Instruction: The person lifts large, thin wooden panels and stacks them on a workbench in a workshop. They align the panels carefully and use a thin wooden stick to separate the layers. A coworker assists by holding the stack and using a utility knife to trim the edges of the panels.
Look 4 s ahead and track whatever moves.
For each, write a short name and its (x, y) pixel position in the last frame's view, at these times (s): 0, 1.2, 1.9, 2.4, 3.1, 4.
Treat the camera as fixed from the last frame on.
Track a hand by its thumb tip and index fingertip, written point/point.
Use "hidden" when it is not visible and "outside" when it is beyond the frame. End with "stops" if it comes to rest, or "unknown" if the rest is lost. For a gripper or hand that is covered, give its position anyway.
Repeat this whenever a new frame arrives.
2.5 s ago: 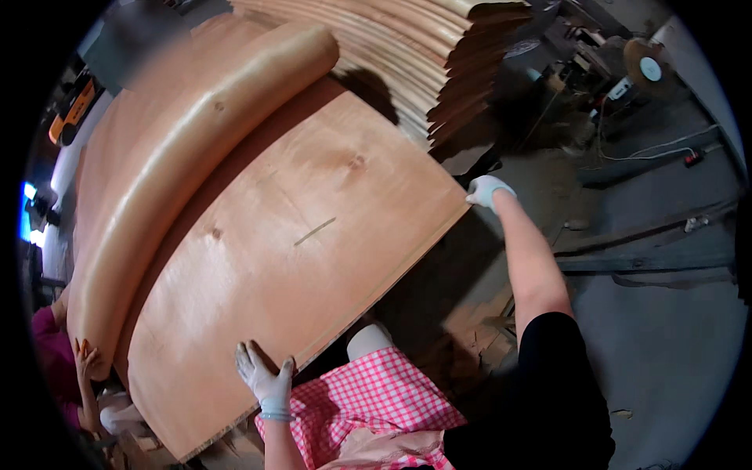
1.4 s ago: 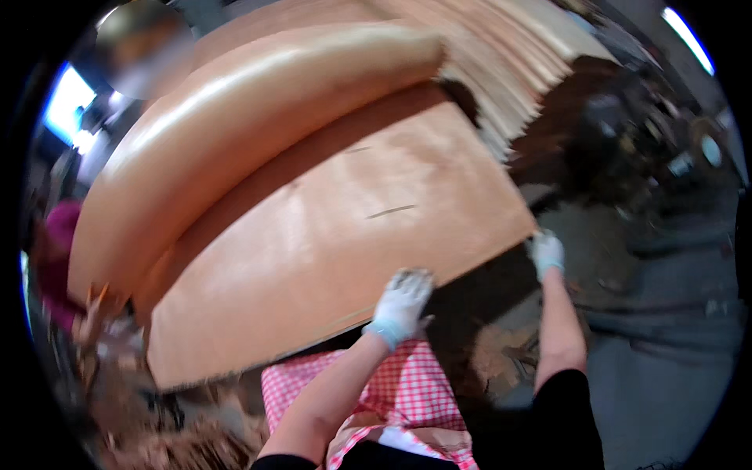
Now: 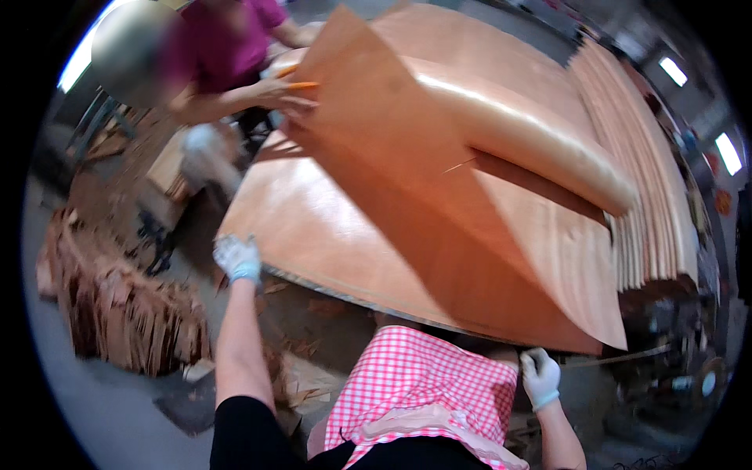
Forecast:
thin tan veneer tape strip: (605, 358) (555, 354) (462, 319) (373, 290) (353, 297) (454, 329)
left hand: (252, 237)/(228, 234) (451, 344)/(449, 328) (393, 297)/(393, 296) (237, 234)/(235, 237) (227, 234)/(225, 234) (261, 218)/(232, 209)
right hand: (524, 356)/(527, 358) (451, 341)/(444, 332) (510, 332)/(512, 330) (537, 337)/(537, 340) (509, 338)/(513, 344) (505, 338)/(516, 339)

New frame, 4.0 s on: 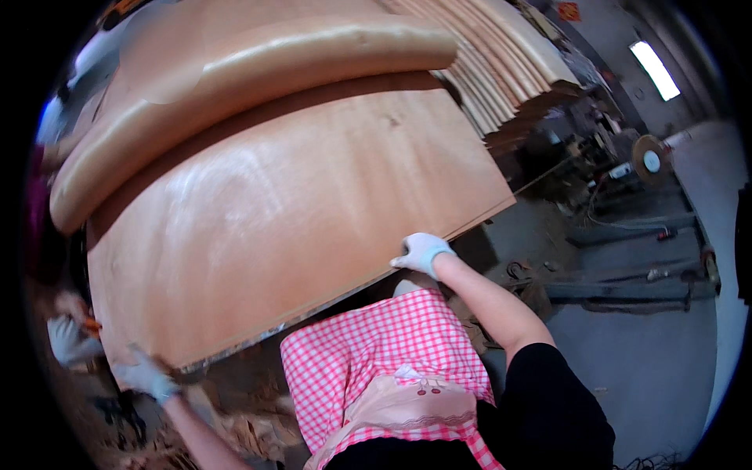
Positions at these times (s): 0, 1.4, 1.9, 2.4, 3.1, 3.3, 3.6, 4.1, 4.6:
thin tan veneer tape strip: (335, 298) (436, 246) (511, 213) (538, 217) (461, 276) (482, 263) (471, 272) (478, 253) (290, 318)
left hand: (132, 342)/(114, 354) (337, 287)/(307, 251) (343, 279)/(312, 248) (404, 245)/(378, 217) (321, 352)/(290, 333) (339, 359)/(318, 348) (334, 360)/(326, 349) (307, 339)/(309, 339) (201, 353)/(202, 357)
right hand: (394, 265)/(409, 255) (461, 230)/(461, 230) (515, 209)/(512, 214) (475, 258)/(471, 263) (376, 325)/(374, 325) (328, 374)/(324, 369) (324, 375)/(316, 367) (328, 334)/(316, 316) (389, 275)/(392, 268)

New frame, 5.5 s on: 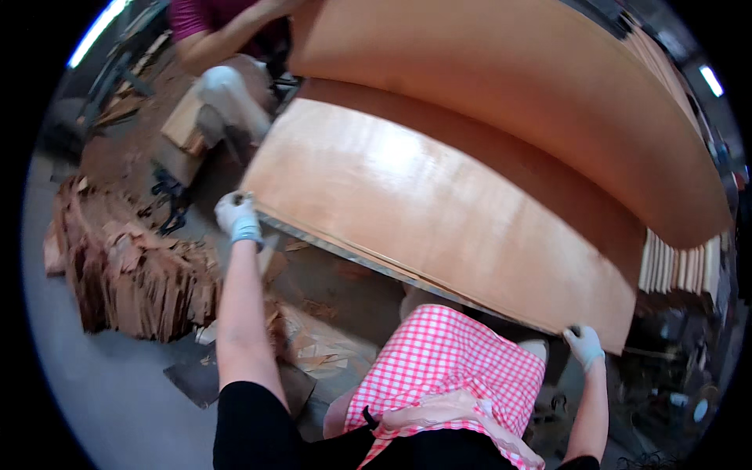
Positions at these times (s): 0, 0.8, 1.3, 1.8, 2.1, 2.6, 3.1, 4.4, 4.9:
thin tan veneer tape strip: (399, 266) (522, 316) (567, 331) (636, 370) (609, 370) (614, 370) (620, 360) (601, 376) (596, 379)
left hand: (250, 195)/(240, 197) (459, 265)/(459, 227) (513, 306)/(522, 261) (510, 305)/(521, 263) (507, 310)/(511, 284) (428, 288)/(417, 255) (319, 195)/(287, 181) (548, 341)/(561, 317) (559, 356)/(579, 331)
right hand: (565, 332)/(569, 332) (549, 326)/(557, 327) (602, 349)/(602, 346) (614, 354)/(614, 358) (587, 359)/(587, 360) (553, 353)/(551, 356) (561, 332)/(560, 339) (555, 365)/(549, 368) (552, 370)/(545, 371)

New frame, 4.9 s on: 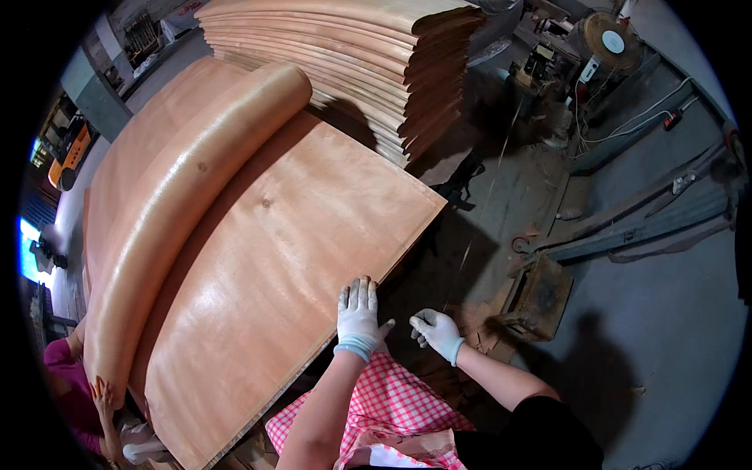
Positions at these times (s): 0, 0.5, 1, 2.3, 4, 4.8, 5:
thin tan veneer tape strip: (470, 244) (429, 269) (431, 283) (268, 425) (319, 351) (490, 152) (455, 173)
left hand: (391, 313)/(370, 280) (364, 372)/(359, 354) (338, 391)/(338, 390) (236, 452)/(234, 452) (283, 371)/(249, 358) (306, 364)/(265, 345) (322, 365)/(305, 359)
right hand: (413, 319)/(413, 324) (378, 360)/(364, 319) (348, 394)/(317, 368) (318, 381)/(322, 375) (342, 323)/(354, 307) (454, 194)/(460, 191) (405, 248)/(409, 245)

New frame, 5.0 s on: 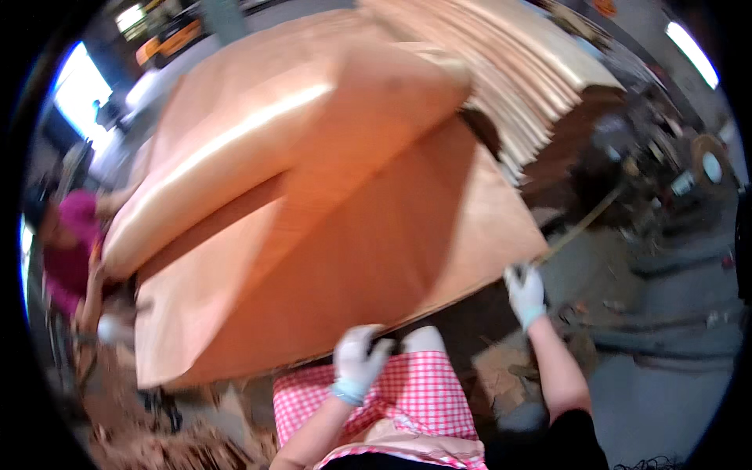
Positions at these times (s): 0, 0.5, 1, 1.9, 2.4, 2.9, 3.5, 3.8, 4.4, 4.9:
thin tan veneer tape strip: (576, 231) (328, 354) (277, 359) (431, 306) (463, 295) (500, 306) (265, 359) (282, 358) (405, 315) (465, 291)
left hand: (389, 342)/(375, 329) (287, 363)/(284, 363) (177, 370)/(177, 373) (396, 320)/(365, 284) (391, 325)/(360, 288) (415, 356)/(410, 345) (176, 376)/(176, 377) (180, 372)/(179, 372) (358, 318)/(325, 289) (386, 319)/(351, 283)
right hand: (509, 272)/(511, 271) (378, 347)/(383, 338) (479, 289)/(490, 280) (459, 291)/(466, 286) (550, 248)/(554, 245) (415, 355)/(415, 350) (457, 291)/(461, 287) (474, 290)/(485, 280) (446, 299)/(458, 290) (545, 253)/(545, 248)

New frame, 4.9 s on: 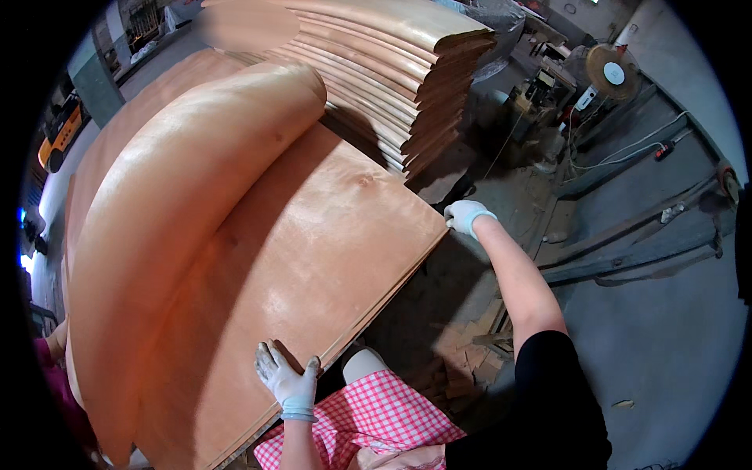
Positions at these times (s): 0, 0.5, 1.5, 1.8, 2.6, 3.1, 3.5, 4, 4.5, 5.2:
thin tan veneer tape strip: (382, 298) (456, 214) (254, 423) (280, 399) (381, 300) (414, 286) (250, 415) (251, 427) (332, 344) (499, 185)
left hand: (314, 362)/(267, 342) (354, 375)/(338, 364) outside (180, 459)/(169, 466) (311, 366)/(266, 349) (354, 382)/(338, 369) (217, 451)/(213, 451) outside (300, 366)/(255, 351) (309, 362)/(265, 346)
right hand: (448, 228)/(446, 221) (396, 298)/(399, 295) (381, 297)/(392, 280) (368, 311)/(379, 294) (447, 226)/(447, 221) (361, 364)/(359, 357) (320, 366)/(320, 358) (374, 299)/(385, 283) (359, 315)/(369, 301) (452, 221)/(457, 219)

